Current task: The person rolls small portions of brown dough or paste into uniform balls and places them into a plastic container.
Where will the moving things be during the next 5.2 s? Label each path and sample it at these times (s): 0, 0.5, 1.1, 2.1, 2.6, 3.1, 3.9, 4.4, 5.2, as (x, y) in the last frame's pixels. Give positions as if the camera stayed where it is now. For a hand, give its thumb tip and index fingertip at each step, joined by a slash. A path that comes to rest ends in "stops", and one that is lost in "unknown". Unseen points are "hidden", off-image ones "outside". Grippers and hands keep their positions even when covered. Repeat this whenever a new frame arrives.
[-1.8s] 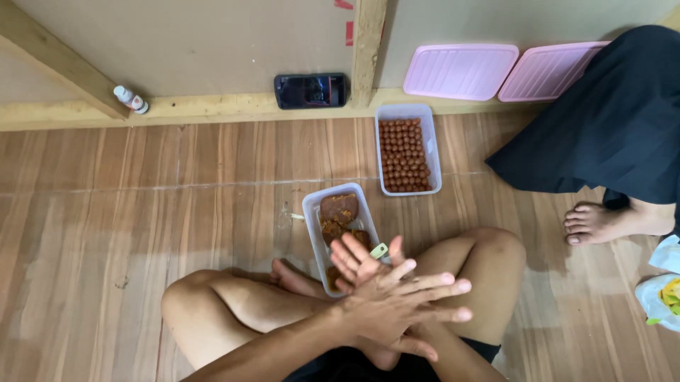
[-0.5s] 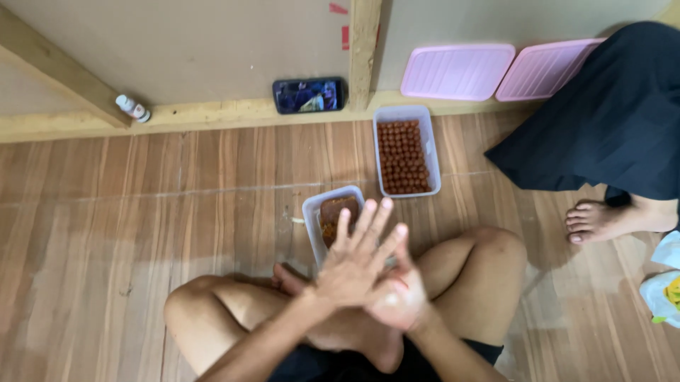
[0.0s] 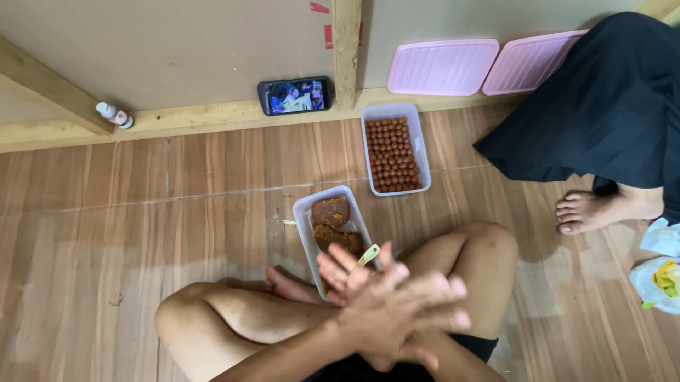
left hand: (434, 370)/(467, 315) (437, 371)/(467, 319) (431, 324)/(437, 257) (419, 333)/(436, 281) (419, 289)/(411, 226) (454, 345)/(476, 282) (444, 373)/(478, 310) (421, 319)/(431, 256) (421, 295)/(418, 223)
right hand: (393, 256)/(331, 250) (420, 231)/(350, 230) (403, 289)/(352, 241) (427, 235)/(358, 227) (404, 237)/(352, 232) (457, 314)/(436, 236) (400, 226)/(331, 226) (409, 232)/(340, 221) (435, 303)/(435, 239)

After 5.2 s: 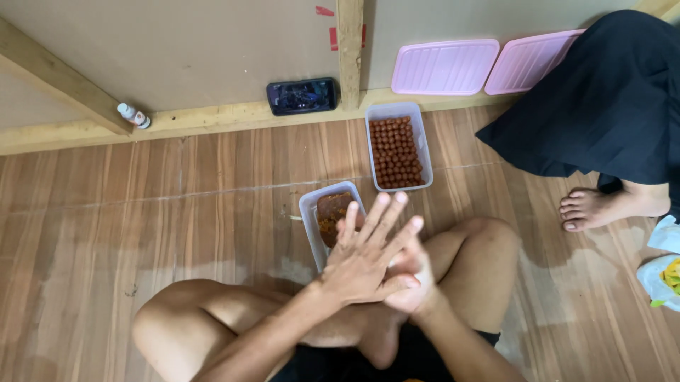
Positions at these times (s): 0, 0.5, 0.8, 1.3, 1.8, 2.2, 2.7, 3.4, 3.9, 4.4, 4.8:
small brown dough ball: hidden hidden hidden hidden hidden hidden hidden (375, 268) (388, 244) (397, 226) (404, 214)
left hand: (420, 289)/(418, 218) (441, 317)/(452, 246) (418, 290)/(422, 221) (444, 337)/(457, 266) (431, 332)/(446, 271) (443, 346)/(452, 279) (410, 346)/(437, 282) (330, 252)/(316, 198) (407, 294)/(416, 241) (417, 300)/(433, 247) (301, 234)/(282, 203)
right hand: (434, 297)/(436, 236) (409, 255)/(364, 216) (397, 243)/(344, 222) (417, 298)/(389, 245) (402, 238)/(338, 230) (414, 234)/(355, 222) (404, 246)/(338, 237) (403, 226)/(344, 230) (414, 259)/(361, 217) (395, 250)/(340, 234) (408, 230)/(400, 220)

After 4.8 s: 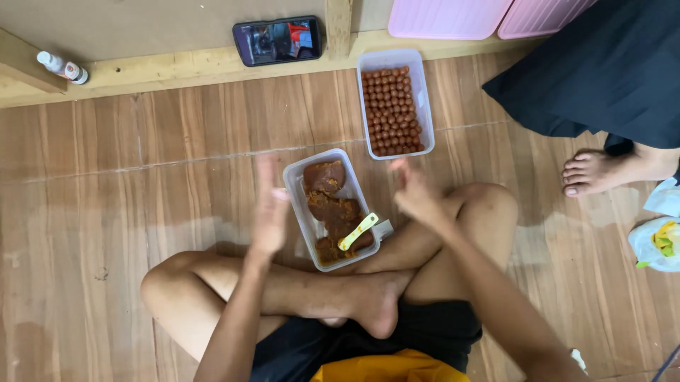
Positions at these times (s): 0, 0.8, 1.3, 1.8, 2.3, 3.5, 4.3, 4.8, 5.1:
small pale green plastic measuring spoon: (358, 231) (358, 231) (358, 231) (306, 247) (286, 248) (303, 268) (304, 259) (290, 261) (299, 236)
clear plastic tub of brown paste: (331, 209) (331, 209) (331, 209) (331, 209) (331, 209) (325, 209) (338, 201) stops
small brown dough ball: (395, 164) (421, 121) hidden hidden hidden hidden hidden hidden hidden
small portion of brown dough: hidden hidden hidden hidden hidden hidden hidden (316, 256) (320, 229)
left hand: (285, 192)/(261, 156) (209, 190)/(233, 173) (217, 188)/(243, 171) (218, 185)/(244, 169) (219, 184)/(246, 169) (245, 181)/(263, 180) (254, 183)/(264, 171) (258, 185)/(268, 175) (237, 185)/(252, 175)
right hand: (399, 181)/(391, 171) (429, 124)/(415, 116) (389, 162)/(376, 151) (362, 267)/(347, 230) (342, 243)/(331, 237) (341, 251)/(334, 253) (344, 253)/(347, 251) (337, 245)/(329, 247) (342, 226)/(336, 228)

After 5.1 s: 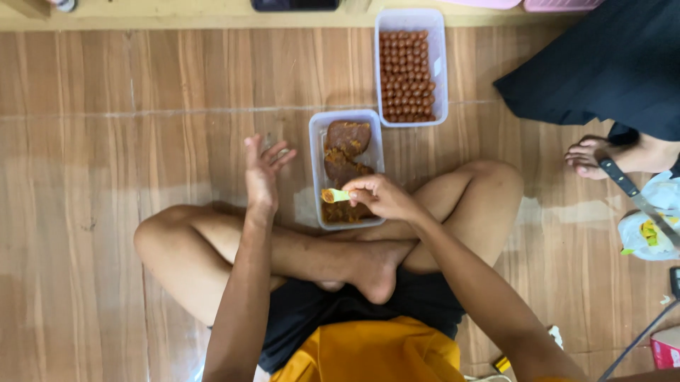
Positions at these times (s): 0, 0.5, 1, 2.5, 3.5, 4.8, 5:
small pale green plastic measuring spoon: (339, 195) (341, 180) (346, 178) (361, 184) (361, 185) (380, 178) (372, 169)
small portion of brown dough: (327, 195) (332, 180) (341, 177) (355, 178) (355, 180) (376, 174) (367, 164)
left hand: (245, 142)/(257, 134) (242, 141)/(255, 134) (245, 141)/(257, 134) (253, 138)/(260, 131) (258, 139)/(260, 131) stops
right hand: (351, 194)/(344, 196) (347, 181)/(349, 190) (345, 180)/(356, 194) (364, 176)/(366, 199) (364, 177)/(364, 200) (384, 163)/(384, 198) (379, 161)/(373, 188)

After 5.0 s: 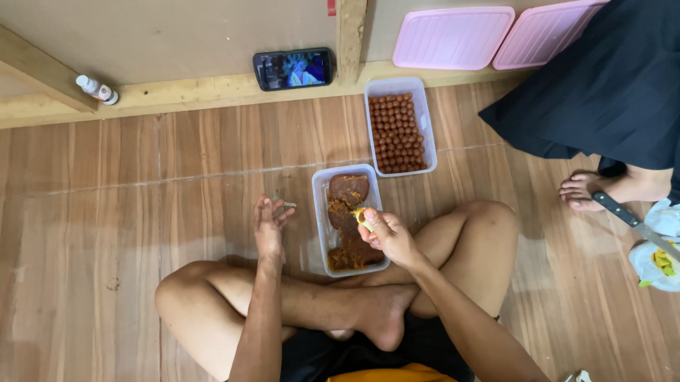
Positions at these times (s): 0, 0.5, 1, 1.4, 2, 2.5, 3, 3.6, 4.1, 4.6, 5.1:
small pale green plastic measuring spoon: (363, 219) (368, 223) (366, 216) (361, 227) (355, 225) (346, 239) (350, 219) (360, 213) (364, 209) stops
small portion of brown dough: (359, 214) (367, 224) (362, 216) (347, 230) (345, 234) (321, 234) (297, 234) (304, 232) (313, 233) (321, 233) (331, 234)
left hand: (267, 201)/(266, 194) (260, 200)/(257, 191) (297, 209)/(315, 189) (314, 208)/(329, 181) (310, 193)/(338, 170) (319, 202)/(322, 184) (261, 205)/(287, 180) (264, 204)/(287, 173) (362, 225)/(333, 174) (309, 221)/(303, 174) (283, 205)/(307, 167)
right hand: (369, 211)/(367, 235) (375, 228)/(375, 240) (369, 217)/(373, 235) (353, 229)/(366, 230) (349, 243)/(351, 231) (356, 246)/(355, 248) (361, 235)/(358, 211) (362, 227)/(355, 213) (390, 207)/(343, 190) (374, 216)/(357, 181) (334, 238)/(359, 183)

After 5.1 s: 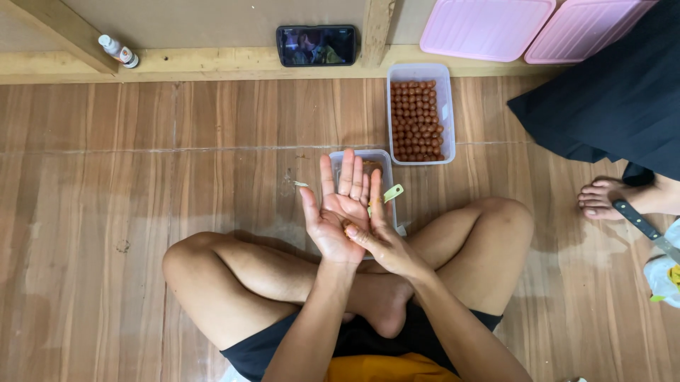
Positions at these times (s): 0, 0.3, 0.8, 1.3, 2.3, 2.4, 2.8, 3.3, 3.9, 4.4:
left hand: (299, 190)/(327, 153) (328, 186)/(330, 154) (319, 183)/(318, 156) (389, 219)/(354, 156) (440, 349)/(481, 299) (440, 347)/(480, 299) (427, 341)/(465, 290) (416, 262)/(428, 206) (430, 347)/(468, 296) (409, 268)/(428, 218)
right hand: (348, 229)/(378, 174) (353, 224)/(383, 166) (370, 215)/(392, 170) (408, 202)/(364, 175) (405, 208)/(338, 212) (402, 207)/(335, 212) (427, 204)/(351, 201) (413, 219)/(363, 207) (436, 209)/(350, 211) (411, 216)/(353, 214)

